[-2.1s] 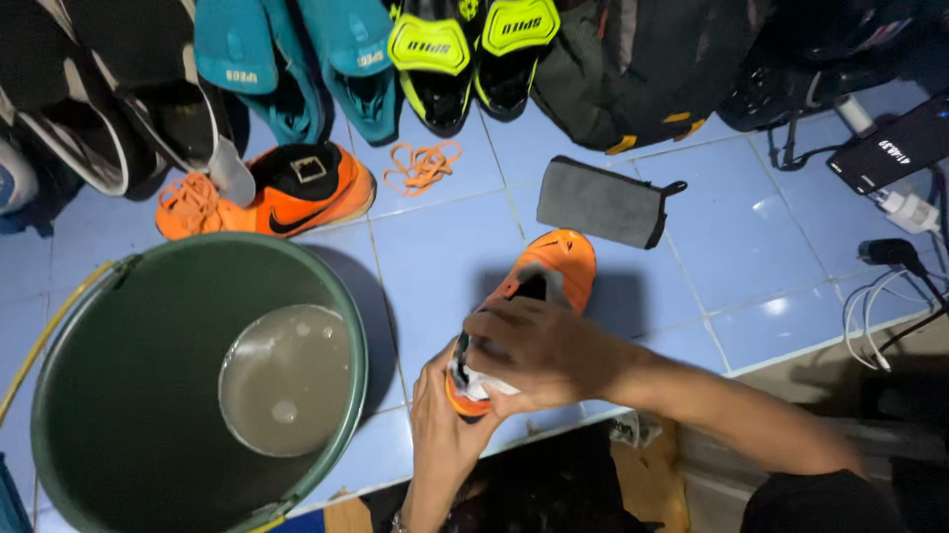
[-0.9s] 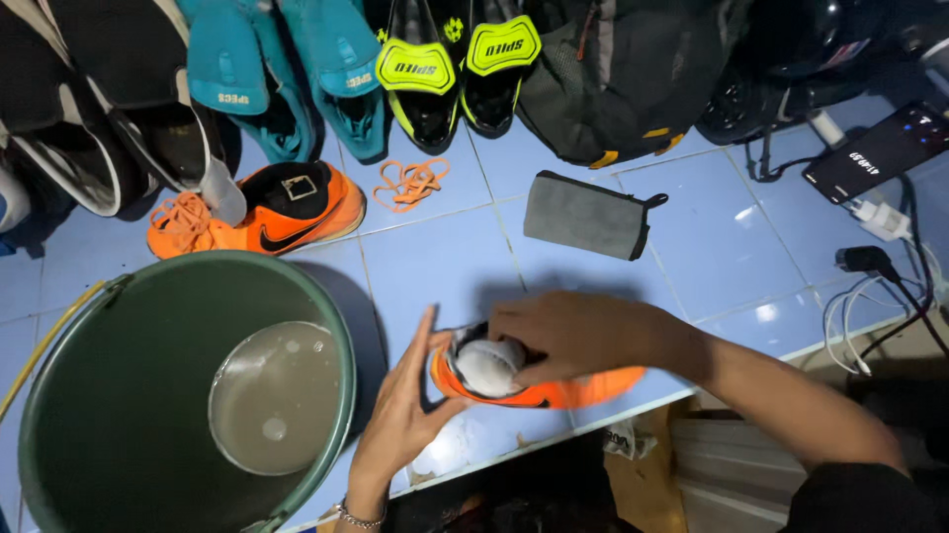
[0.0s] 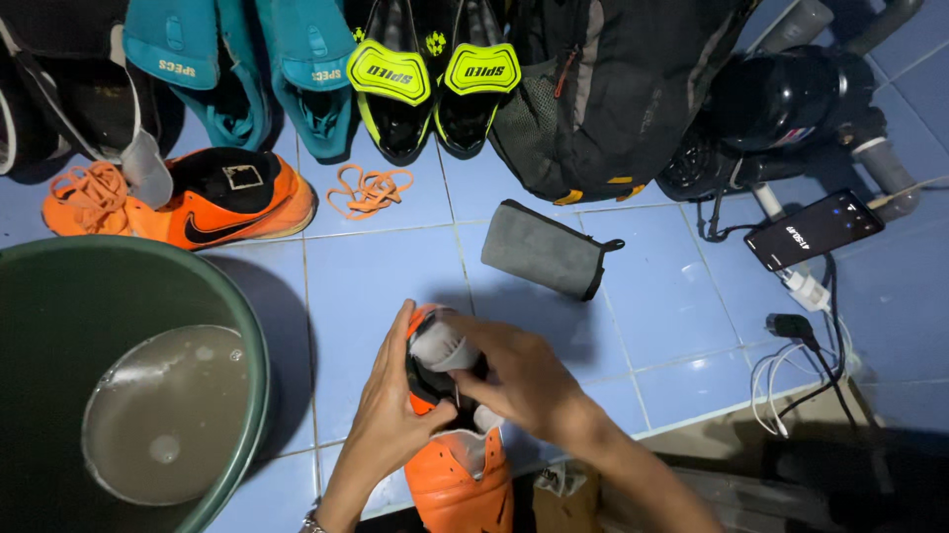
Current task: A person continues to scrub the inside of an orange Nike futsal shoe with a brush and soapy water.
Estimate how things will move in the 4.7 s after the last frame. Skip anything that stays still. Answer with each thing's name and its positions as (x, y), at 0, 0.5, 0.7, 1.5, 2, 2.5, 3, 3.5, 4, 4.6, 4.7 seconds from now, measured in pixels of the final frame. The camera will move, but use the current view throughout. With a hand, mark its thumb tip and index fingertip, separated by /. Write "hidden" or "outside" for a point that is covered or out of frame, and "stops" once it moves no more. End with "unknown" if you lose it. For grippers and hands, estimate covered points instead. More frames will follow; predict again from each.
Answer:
unlaced orange Nike futsal shoe: (455, 426) (452, 424) (450, 425) (450, 444) (490, 428) (498, 409) (466, 381) (471, 383) (472, 391) (470, 386) (468, 384)
white scrub brush: (443, 345) (444, 347) (446, 348) (449, 346) (446, 371) (428, 421) (445, 456) (445, 451) (439, 421) (432, 432) (433, 435)
left hand: (448, 410)/(411, 310) (450, 398)/(416, 314) (444, 405)/(418, 318) (421, 417)/(404, 347) (449, 460)/(386, 398) (468, 467)/(407, 412) (463, 506)/(415, 394) (460, 501)/(423, 403) (440, 502)/(425, 439) (434, 492)/(424, 439) (433, 490)/(419, 439)
right hand: (455, 384)/(446, 318) (448, 383)/(466, 354) (453, 383)/(467, 346) (445, 387)/(460, 378) (435, 377)/(447, 361) (414, 419)/(432, 409) (448, 469)/(454, 445) (428, 474)/(440, 451) (450, 461)/(429, 405) (430, 434)/(447, 427) (430, 431)/(447, 427)

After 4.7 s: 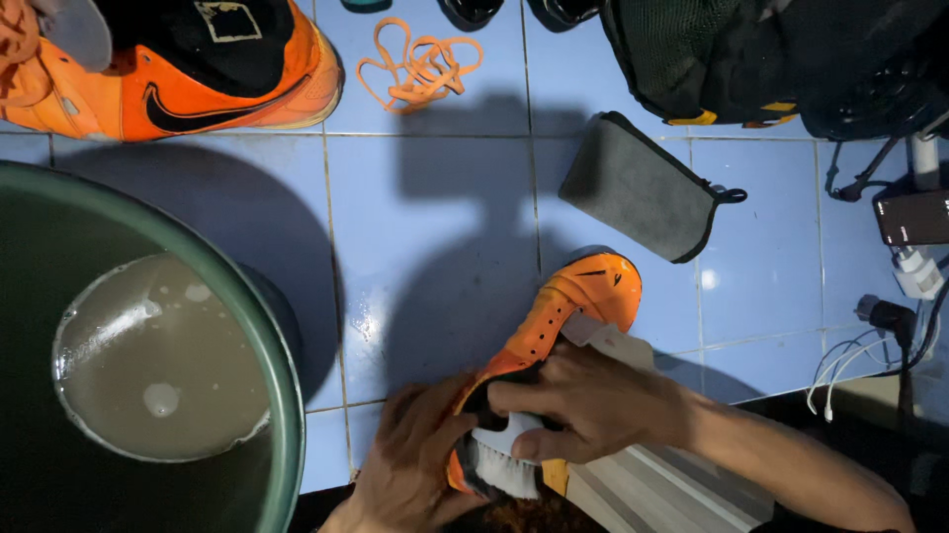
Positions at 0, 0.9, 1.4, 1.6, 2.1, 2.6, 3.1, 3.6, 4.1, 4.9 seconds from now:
white scrub brush: (507, 450) (514, 464) (525, 479) (532, 487) (529, 479) (525, 479) (517, 466) (515, 445) (521, 451) (515, 462)
left hand: (496, 500)/(476, 427) (498, 503)/(487, 433) (497, 513)/(475, 446) (495, 513)/(474, 441) (495, 515)/(472, 438) (499, 505)/(472, 435) (497, 501)/(469, 429) (496, 478)/(479, 409) (492, 488)/(473, 414) (488, 494)/(473, 411)
right hand: (514, 463)/(517, 427) (495, 434)/(524, 436) (512, 449)/(530, 444) (517, 446)/(542, 448) (514, 437)/(530, 441) (519, 439)/(551, 450) (515, 432)/(540, 443) (525, 416)/(548, 419) (521, 424)/(551, 423) (524, 423)/(540, 426)

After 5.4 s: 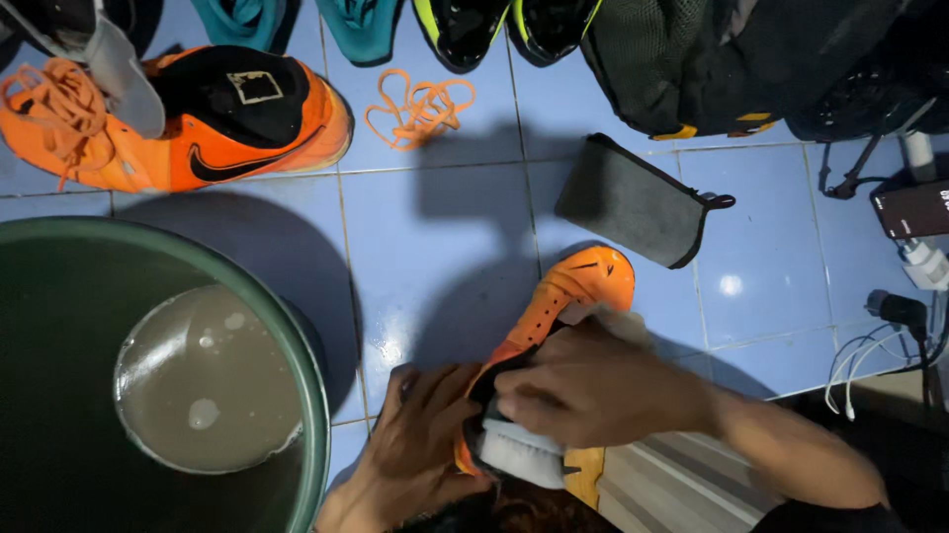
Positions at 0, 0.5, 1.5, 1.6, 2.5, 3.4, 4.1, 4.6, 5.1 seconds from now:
right hand: (507, 408)/(544, 421) (514, 410)/(547, 421) (506, 423)/(529, 417) (507, 427)/(526, 417) (510, 426)/(539, 427) (511, 421)/(537, 426) (513, 423)/(543, 425) (514, 412)/(551, 418) (506, 395)/(545, 405)

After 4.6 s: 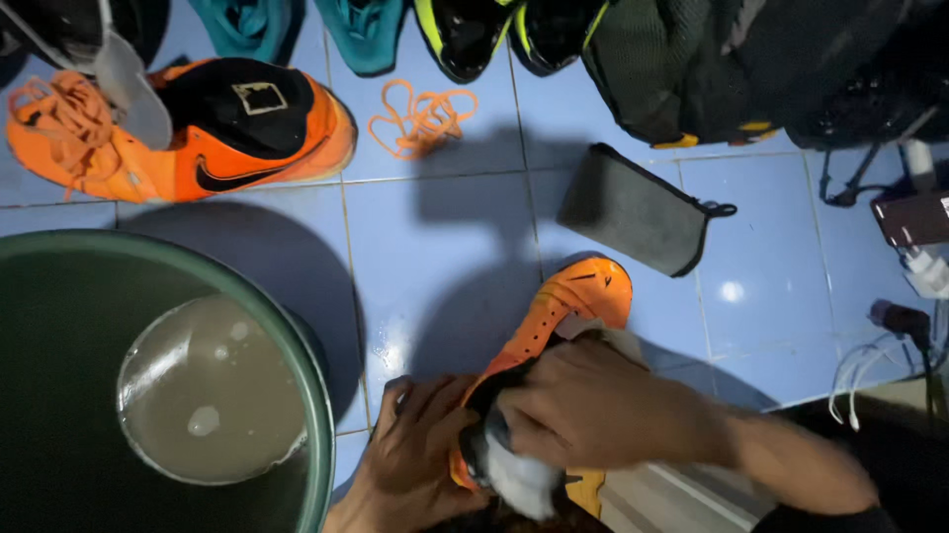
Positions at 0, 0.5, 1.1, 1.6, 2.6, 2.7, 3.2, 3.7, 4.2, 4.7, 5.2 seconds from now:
unlaced orange Nike futsal shoe: (540, 373) (541, 370) (538, 370) (532, 368) (543, 337) (543, 341) (544, 343) (526, 323) (514, 315) (496, 314) (476, 326)
white scrub brush: (519, 466) (521, 447) (520, 458) (629, 442) (555, 378) (566, 371) (545, 407) (537, 391) (542, 413) (523, 395) (529, 398)
left hand: (490, 501)/(476, 422) (492, 503)/(475, 422) (489, 502)/(474, 427) (494, 494)/(467, 428) (559, 464)/(483, 390) (561, 473)/(482, 393) (541, 488)/(516, 453) (498, 486)/(513, 465) (502, 470)/(518, 466) (508, 467)/(526, 441) (519, 474)/(514, 460)
right hand: (520, 423)/(557, 430) (512, 406)/(551, 416) (519, 421)/(560, 429) (672, 483)/(623, 408) (550, 443)/(587, 420) (564, 432)/(591, 411) (515, 474)/(543, 433) (496, 450)/(490, 415) (512, 453)/(541, 430) (514, 426)/(519, 429) (507, 440)/(515, 428)

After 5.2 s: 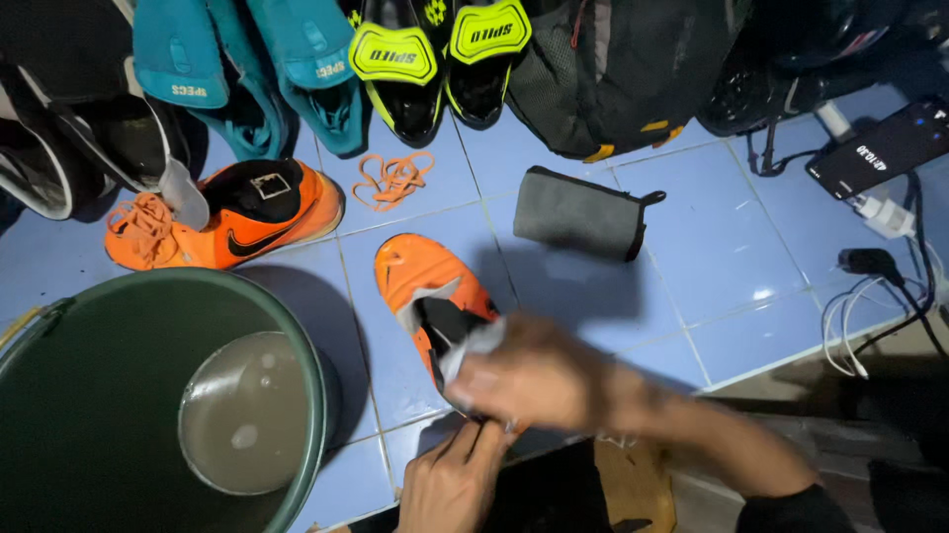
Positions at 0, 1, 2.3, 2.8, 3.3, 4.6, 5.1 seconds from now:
unlaced orange Nike futsal shoe: (448, 329) (469, 339) (451, 344) (459, 368) (471, 375) (498, 341) (497, 338)
white scrub brush: (474, 355) (456, 356) (418, 405) (468, 365) (464, 382) (444, 377) (433, 383)
left hand: (505, 452)/(498, 440) (475, 472)/(474, 458) (482, 495)/(455, 456) (462, 493)/(439, 468) (470, 491)/(443, 455) (462, 420)/(375, 393) (468, 409)/(374, 388)
right hand: (461, 391)/(468, 382) (437, 377)/(456, 384) (411, 448)/(441, 440) (498, 372)/(487, 358) (470, 415)/(488, 393) (442, 393)/(434, 391) (432, 376)/(441, 378)

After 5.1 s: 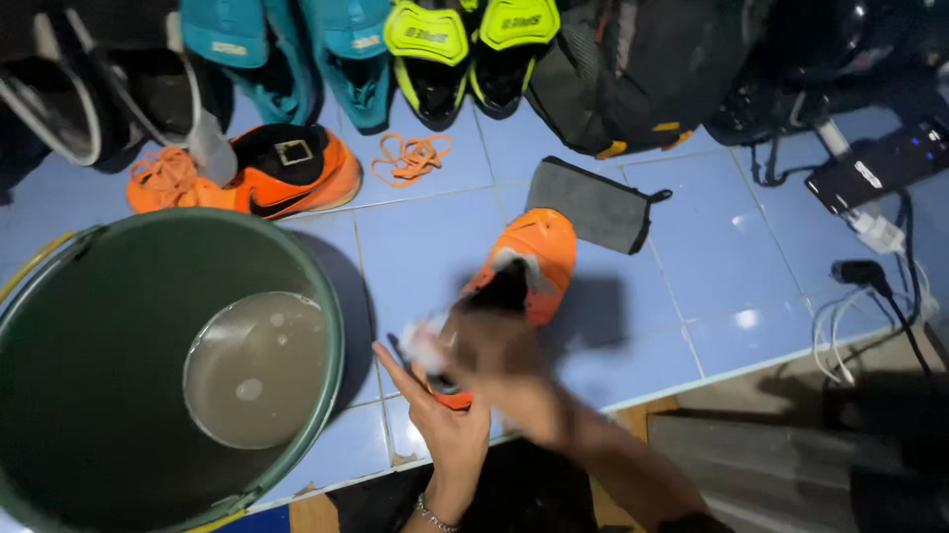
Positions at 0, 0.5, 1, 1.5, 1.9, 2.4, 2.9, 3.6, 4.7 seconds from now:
white scrub brush: (439, 341) (444, 320) (461, 279) (468, 286) (456, 310) (476, 281) (484, 287) (475, 294) (466, 308)
left hand: (470, 375)/(378, 350) (473, 382)/(364, 366) (482, 366)/(369, 356) (480, 367)/(371, 353) (474, 372)/(365, 353) (469, 377)/(363, 340) (470, 377)/(370, 329) (459, 372)/(371, 327) (472, 377)/(379, 324)
right hand: (439, 335)/(447, 336) (439, 327)/(458, 343) (464, 308)/(473, 317) (449, 295)/(472, 312) (438, 332)/(454, 346) (458, 319)/(465, 327) (458, 310)/(490, 333) (455, 307)/(487, 334) (459, 335)/(470, 336)

